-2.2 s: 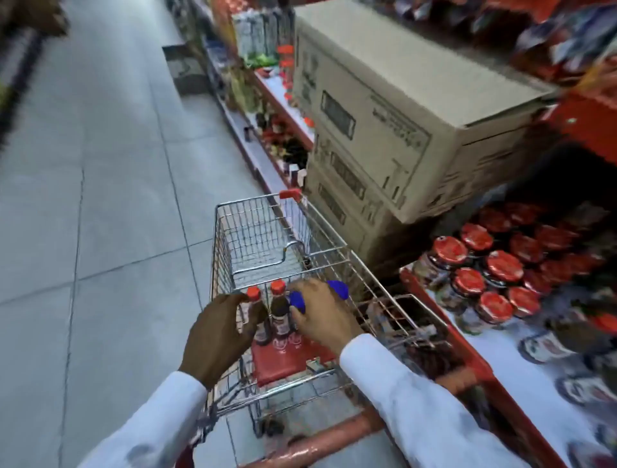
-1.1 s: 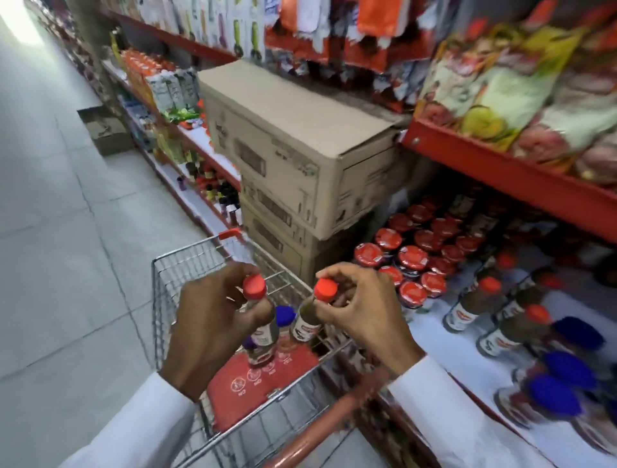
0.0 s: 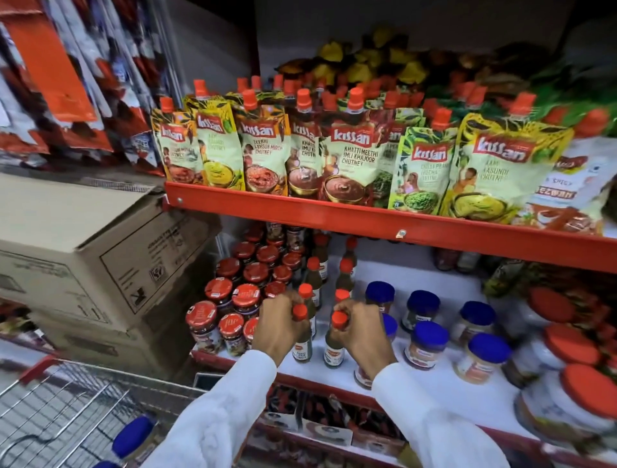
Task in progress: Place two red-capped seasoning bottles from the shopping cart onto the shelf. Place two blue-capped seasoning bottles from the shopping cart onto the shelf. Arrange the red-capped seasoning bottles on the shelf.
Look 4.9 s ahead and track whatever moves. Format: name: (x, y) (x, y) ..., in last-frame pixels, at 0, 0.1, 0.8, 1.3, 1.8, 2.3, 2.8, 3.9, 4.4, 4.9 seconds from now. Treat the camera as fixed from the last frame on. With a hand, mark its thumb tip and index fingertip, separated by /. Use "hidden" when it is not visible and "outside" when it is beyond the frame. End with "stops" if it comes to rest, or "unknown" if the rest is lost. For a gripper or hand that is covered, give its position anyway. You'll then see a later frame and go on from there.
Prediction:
blue-capped seasoning jar: (106, 465) (106, 465) (106, 465) (106, 465) outside outside (253, 382) (449, 374) (435, 372) (435, 372)
blue-capped seasoning jar: (139, 441) (139, 441) (139, 441) (139, 441) (129, 454) (144, 420) (315, 350) (472, 382) (486, 385) (486, 385)
left hand: (301, 325)/(302, 313) (300, 326)/(303, 315) (203, 377)/(188, 337) outside outside/(98, 464) outside/(80, 467) (278, 410)/(261, 355) (455, 383)/(450, 353) (402, 359)/(401, 324) (299, 333)/(294, 308)
right hand: (342, 330)/(337, 324) (341, 330)/(336, 327) (259, 358)/(246, 313) (123, 450)/(103, 417) (120, 460)/(114, 432) (120, 449)/(125, 410) (316, 374)/(308, 328) (506, 384)/(496, 373) (460, 360)/(445, 312) (338, 328)/(335, 305)

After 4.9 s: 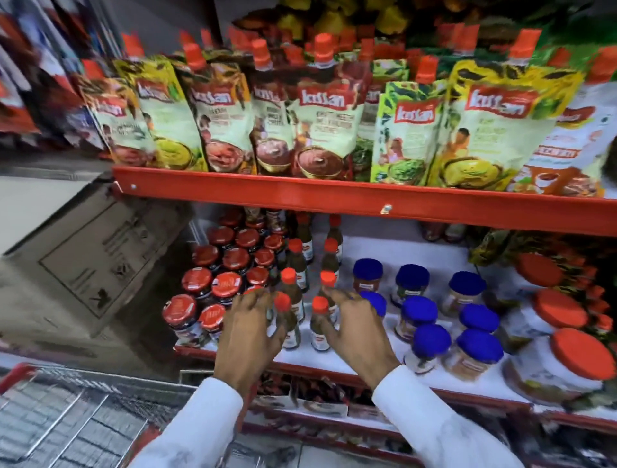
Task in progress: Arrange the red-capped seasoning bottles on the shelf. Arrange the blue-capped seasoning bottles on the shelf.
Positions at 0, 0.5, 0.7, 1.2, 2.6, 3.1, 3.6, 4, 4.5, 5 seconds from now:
blue-capped seasoning jar: (473, 354) (473, 354) (473, 354) (473, 354) (473, 354) (469, 354) (535, 360) stops
left hand: (283, 322)/(277, 296) (285, 315)/(291, 296) (286, 314)/(290, 296) (289, 316)/(292, 294) (300, 307)/(292, 291) (400, 336)/(398, 326) (416, 360)/(427, 338) (408, 354)/(423, 336) (413, 352)/(414, 329) (459, 349)/(465, 325)
right hand: (325, 314)/(321, 289) (322, 315)/(319, 307) (322, 318)/(318, 303) (317, 318)/(318, 298) (339, 330)/(344, 300) (454, 342)/(446, 317) (454, 351)/(441, 335) (440, 356)/(437, 335) (439, 356)/(435, 335) (506, 366)/(508, 344)

